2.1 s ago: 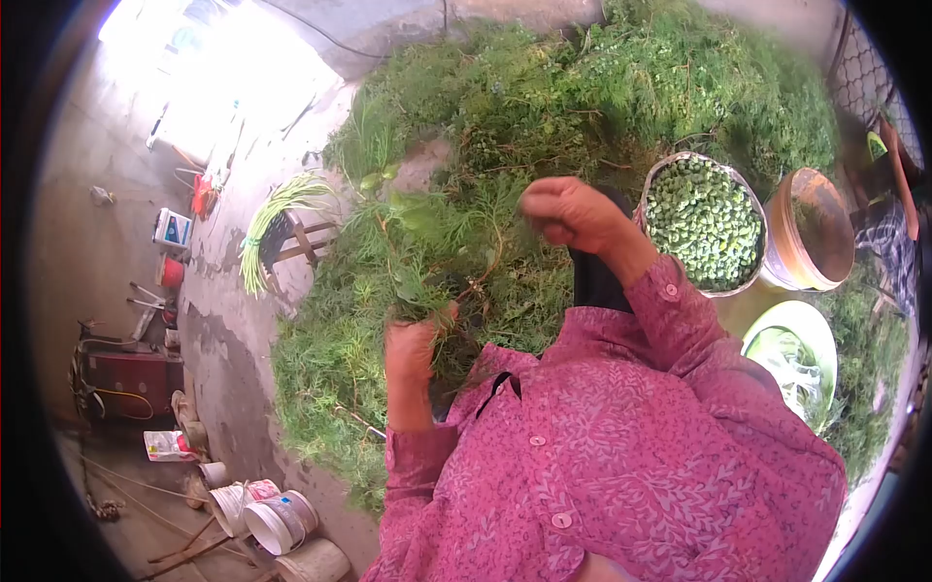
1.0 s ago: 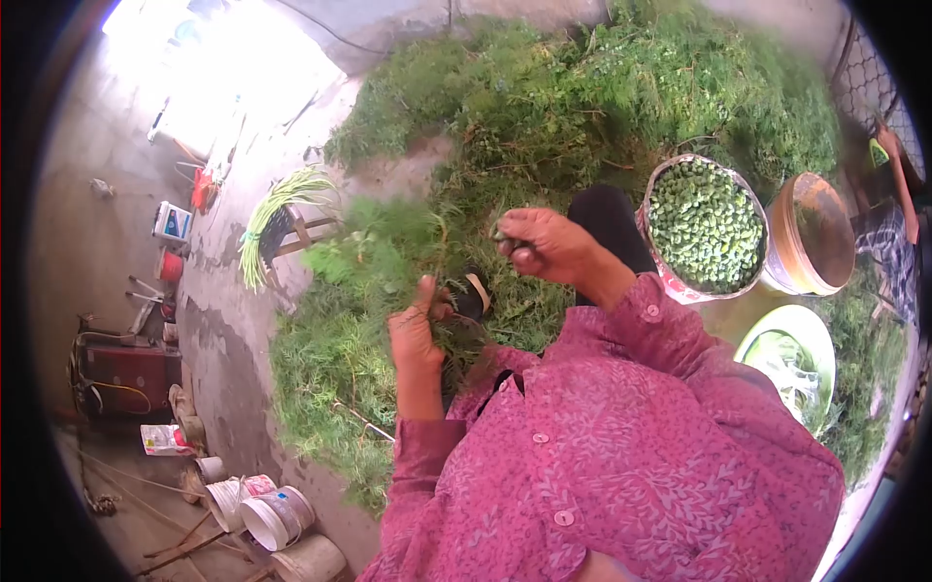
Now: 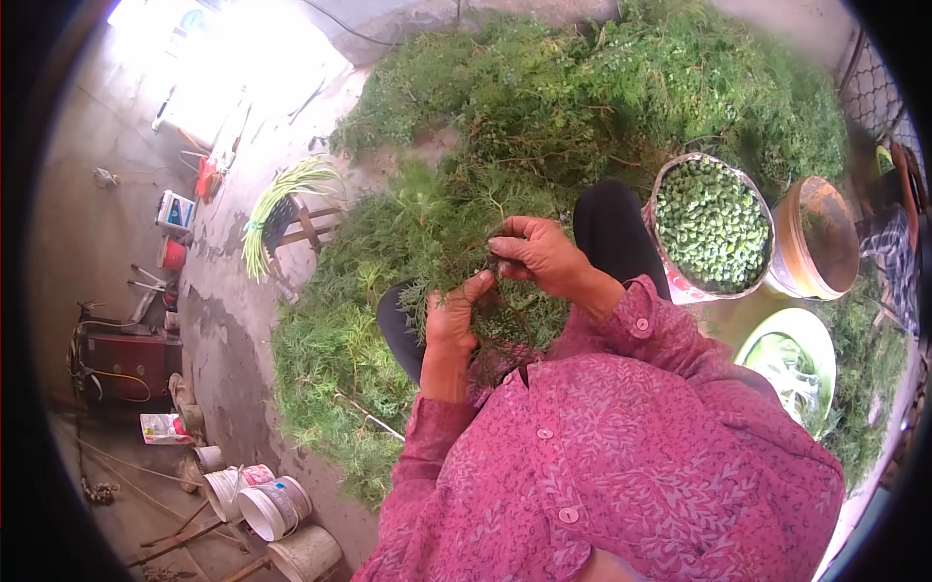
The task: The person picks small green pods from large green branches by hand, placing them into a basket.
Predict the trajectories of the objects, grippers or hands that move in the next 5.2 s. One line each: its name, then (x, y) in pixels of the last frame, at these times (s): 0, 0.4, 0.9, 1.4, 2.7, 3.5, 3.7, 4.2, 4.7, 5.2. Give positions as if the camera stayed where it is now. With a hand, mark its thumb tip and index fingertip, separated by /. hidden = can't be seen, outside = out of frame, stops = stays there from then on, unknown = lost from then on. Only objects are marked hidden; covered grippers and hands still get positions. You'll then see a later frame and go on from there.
large leafy cypress branch: (454, 255) (439, 257) (447, 255) (449, 241) (443, 254) (436, 259) (440, 263) (490, 277) (429, 270) (472, 263)
left hand: (486, 274)/(482, 265) (469, 265)/(464, 260) (468, 268)/(471, 271) (466, 275)/(468, 287) (459, 303)/(449, 287) (437, 328)/(432, 311) (441, 334)/(431, 314) (466, 348)/(455, 322) (417, 343)/(409, 323) (460, 331)/(452, 302)
right hand: (495, 240)/(493, 241) (488, 282)/(492, 289) (552, 243)/(547, 240) (706, 187)/(709, 172) (498, 262)/(495, 249) (497, 259)/(481, 244) (484, 249)/(472, 245) (520, 279)/(516, 235) (698, 177)/(693, 168) (518, 241)/(509, 222)

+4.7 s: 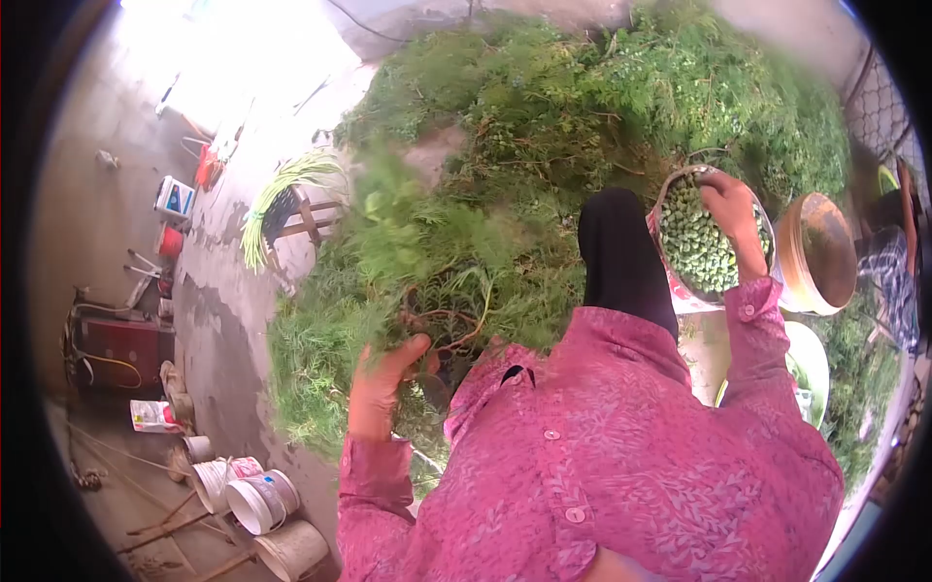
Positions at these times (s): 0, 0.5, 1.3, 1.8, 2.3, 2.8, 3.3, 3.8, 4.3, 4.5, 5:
large leafy cypress branch: (437, 269) (484, 264) (447, 263) (442, 260) (430, 254) (434, 243) (383, 255) (426, 238) (447, 241) (447, 245) (415, 255)
left hand: (423, 342)/(414, 321) (469, 331)/(461, 302) (458, 312)/(448, 294) (459, 314)/(445, 292) (458, 307)/(448, 287) (454, 291)/(454, 281) (389, 286)/(403, 298) (435, 294)/(429, 289) (464, 312)/(456, 301) (465, 317)/(450, 305) (414, 268)/(417, 250)
right hand: (705, 190)/(701, 181) (531, 244)/(521, 225) (468, 239)/(463, 232) (452, 280)/(446, 254) (421, 301)/(420, 259) (451, 282)/(462, 277) (575, 185)/(564, 181) (686, 186)/(687, 175) (455, 248)/(445, 192) (459, 241)/(449, 202) (426, 272)/(409, 248)

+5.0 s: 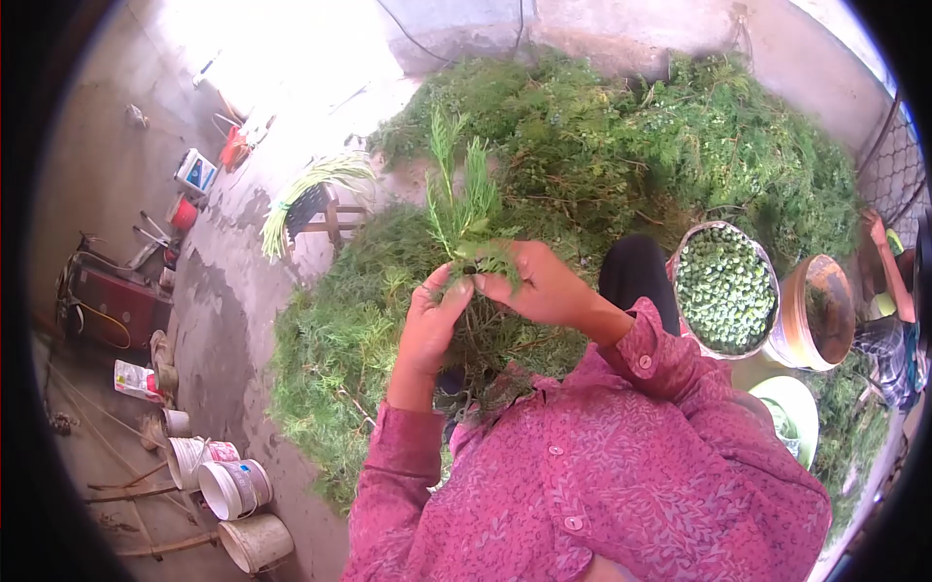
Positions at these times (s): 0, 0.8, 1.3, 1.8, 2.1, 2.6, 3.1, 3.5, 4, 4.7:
large leafy cypress branch: (469, 269) (457, 297) (454, 289) (467, 302) (454, 309) (475, 288) (472, 276) (406, 274) (306, 318) (386, 292)
left hand: (467, 281)/(468, 265) (435, 270)/(440, 276) (439, 285)/(452, 287) (455, 300)/(460, 299) (433, 287)/(450, 295) (475, 306)/(474, 310) (466, 311)/(471, 296) (405, 308)/(407, 300) (355, 318)/(341, 307) (516, 216)/(510, 203)
right hand: (481, 286)/(466, 262) (517, 318)/(504, 332) (499, 250)/(487, 245) (510, 239)/(519, 234) (551, 226)/(535, 227) (526, 237)/(528, 225) (760, 240)/(763, 230) (742, 269)/(751, 260) (723, 244)/(730, 234) (584, 255)/(584, 252)

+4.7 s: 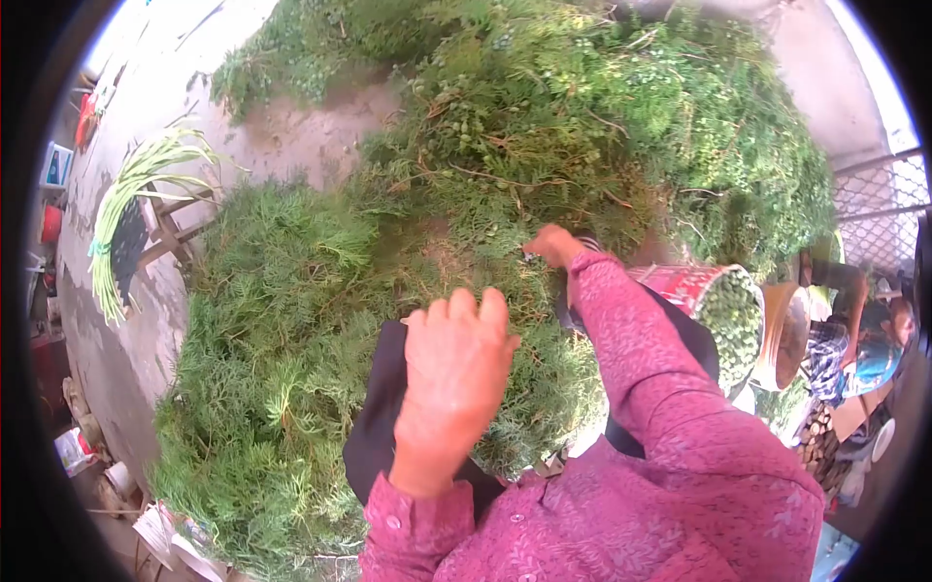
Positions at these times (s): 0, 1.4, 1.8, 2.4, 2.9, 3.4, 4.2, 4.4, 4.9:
slender cypress sprig with brown stem: (510, 244) (417, 202) (424, 195) (428, 189) (432, 194) (385, 252) (379, 292) (380, 288) (370, 264)
left hand: (507, 341)/(491, 310) (447, 207)/(430, 232) (419, 169)/(424, 208) (448, 160)/(456, 197) (448, 157)/(458, 200) (302, 183)/(327, 206) (309, 187)/(348, 255) (290, 193)/(321, 251) (266, 225)/(286, 243)
right hand: (534, 253)/(531, 244) (579, 151)/(559, 169) (502, 217)/(517, 167) (499, 197)/(525, 145) (520, 196)/(522, 172) (589, 154)/(566, 178) (470, 320)/(462, 297) (485, 316)/(469, 312) (542, 249)/(512, 256)

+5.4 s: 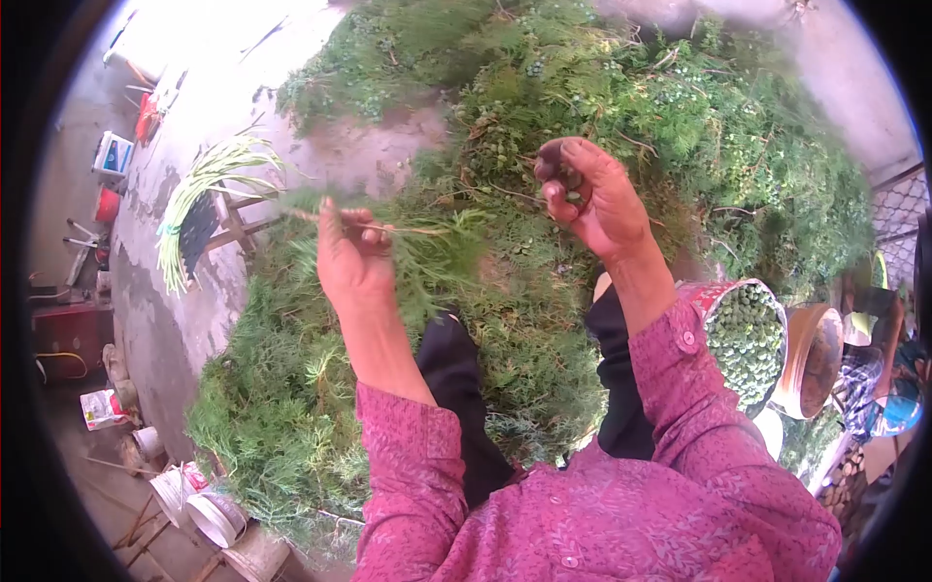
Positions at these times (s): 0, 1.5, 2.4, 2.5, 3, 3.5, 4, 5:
slender cypress sprig with brown stem: (408, 236) (362, 269) stops
left hand: (321, 204)/(344, 215) (430, 237)/(410, 218) (420, 232)/(406, 211) (425, 229)/(413, 213) (406, 235)/(392, 218) (407, 222)/(391, 211) (393, 220)/(380, 210) (434, 239)/(409, 202)
right hand: (567, 146)/(554, 152) (464, 230)/(468, 231) (390, 287)/(396, 288) (398, 291)/(402, 289) (401, 298)/(404, 292) (411, 292)/(412, 287) (409, 299)/(413, 297) (448, 162)/(453, 174)

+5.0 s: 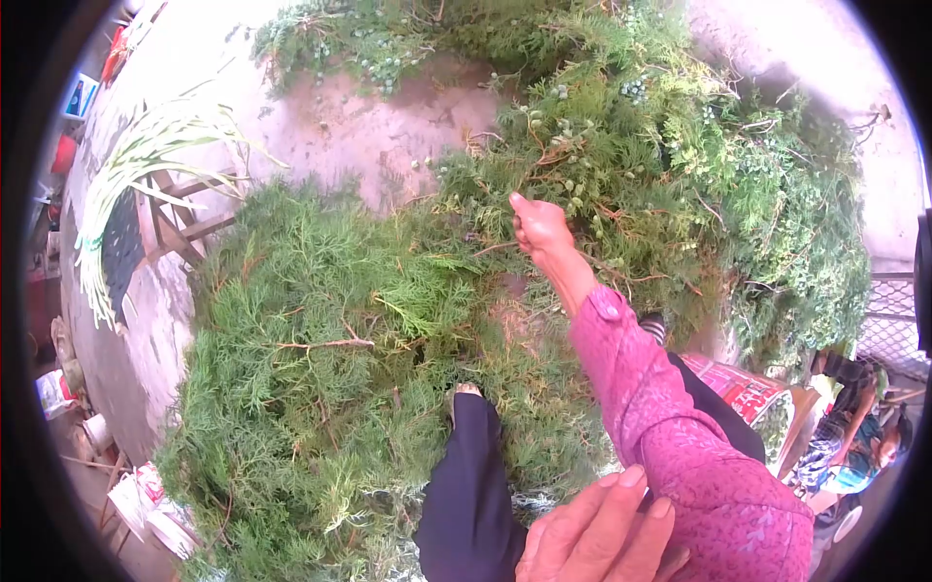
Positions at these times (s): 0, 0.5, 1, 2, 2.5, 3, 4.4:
pod-laden cypress sprig: (561, 163) (566, 156) (734, 331) outside outside outside hidden
left hand: (682, 543)/(675, 509) (692, 539)/(695, 500) (656, 524)/(627, 491) outside outside outside outside
right hand: (512, 197)/(513, 214) (532, 191)/(535, 198) (696, 370)/(688, 384) outside outside (763, 519)/(768, 504) outside

